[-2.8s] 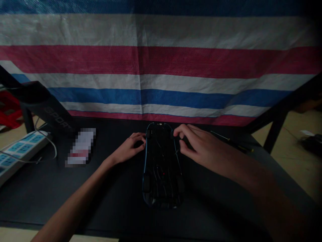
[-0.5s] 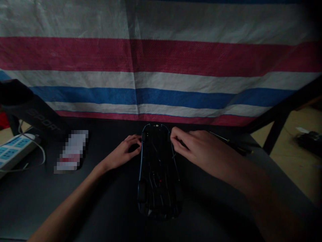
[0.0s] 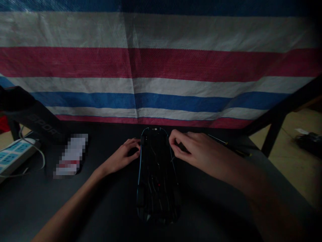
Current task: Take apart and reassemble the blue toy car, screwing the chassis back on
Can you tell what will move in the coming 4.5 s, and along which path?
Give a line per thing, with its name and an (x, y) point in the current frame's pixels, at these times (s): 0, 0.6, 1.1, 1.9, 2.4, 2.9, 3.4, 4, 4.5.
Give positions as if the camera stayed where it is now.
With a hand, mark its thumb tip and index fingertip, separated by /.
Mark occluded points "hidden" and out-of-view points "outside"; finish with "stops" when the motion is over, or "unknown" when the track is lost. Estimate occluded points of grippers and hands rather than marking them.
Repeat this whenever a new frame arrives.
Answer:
right hand: (174, 149)/(172, 148) (175, 152)/(173, 150) (175, 151)/(172, 150) (174, 155)/(168, 153) (172, 155)/(165, 152) (175, 152)/(171, 149) (175, 151)/(171, 149) (177, 151)/(171, 147) (175, 148)/(168, 144)

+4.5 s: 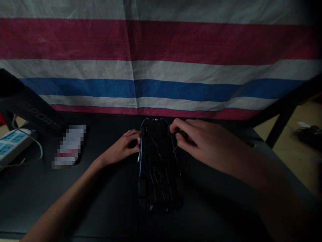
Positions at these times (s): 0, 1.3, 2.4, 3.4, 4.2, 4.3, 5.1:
right hand: (178, 138)/(170, 134) (182, 144)/(175, 138) (182, 147)/(173, 139) (180, 142)/(176, 138) (181, 146)/(173, 141) (179, 146)/(172, 141) (178, 145)/(170, 138)

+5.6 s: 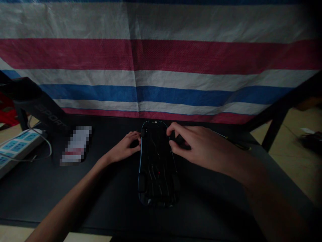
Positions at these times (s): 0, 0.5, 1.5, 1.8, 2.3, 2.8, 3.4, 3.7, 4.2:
left hand: (144, 146)/(144, 147) (145, 147)/(144, 146) (144, 147)/(144, 146) (145, 147)/(145, 147) (144, 147)/(144, 147) (144, 140)/(149, 135) (170, 159)/(170, 150) (169, 159)/(168, 153) (170, 160)/(171, 149)
right hand: (173, 143)/(168, 138) (172, 140)/(172, 139) (173, 139)/(172, 139) (173, 142)/(168, 138) (172, 140)/(169, 140) (174, 140)/(171, 138) (175, 134)/(174, 133) (171, 143)/(168, 140) (167, 140)/(167, 139)

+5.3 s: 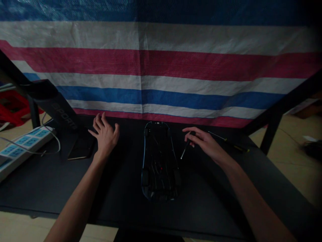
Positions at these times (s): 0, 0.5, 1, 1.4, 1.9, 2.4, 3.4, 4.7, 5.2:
small black-handled screwdriver: (187, 145) (186, 145) (185, 141) (188, 138) (188, 138) (189, 136) (188, 139) (175, 137) (178, 137)
left hand: (117, 124)/(106, 114) (117, 126)/(107, 116) (125, 126)/(120, 116) (137, 125)/(141, 121) (173, 154)/(174, 145) (172, 158)/(174, 147) (171, 158)/(173, 148) (172, 160)/(170, 150) (173, 160)/(172, 150)
right hand: (187, 135)/(182, 131) (188, 135)/(183, 131) (188, 133)/(185, 130) (192, 128)/(189, 130) (190, 132)/(188, 131) (186, 135)/(184, 134) (187, 141)/(183, 138) (172, 137)/(171, 137) (178, 141)/(172, 137)

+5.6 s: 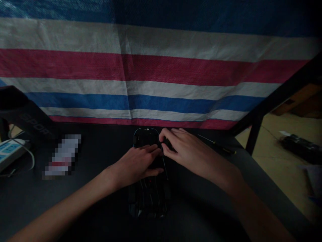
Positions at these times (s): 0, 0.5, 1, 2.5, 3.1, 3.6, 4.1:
small black-handled screwdriver: (168, 146) (169, 146) (182, 145) (166, 154) hidden hidden hidden
left hand: (164, 172)/(162, 158) (163, 171)/(162, 158) (162, 171)/(163, 160) (164, 165)/(160, 158) (163, 157)/(160, 159) (163, 155)/(162, 153) (162, 154)/(162, 154)
right hand: (164, 146)/(162, 145) (175, 148)/(167, 151) (185, 147)/(182, 136) (166, 157)/(161, 152) stops

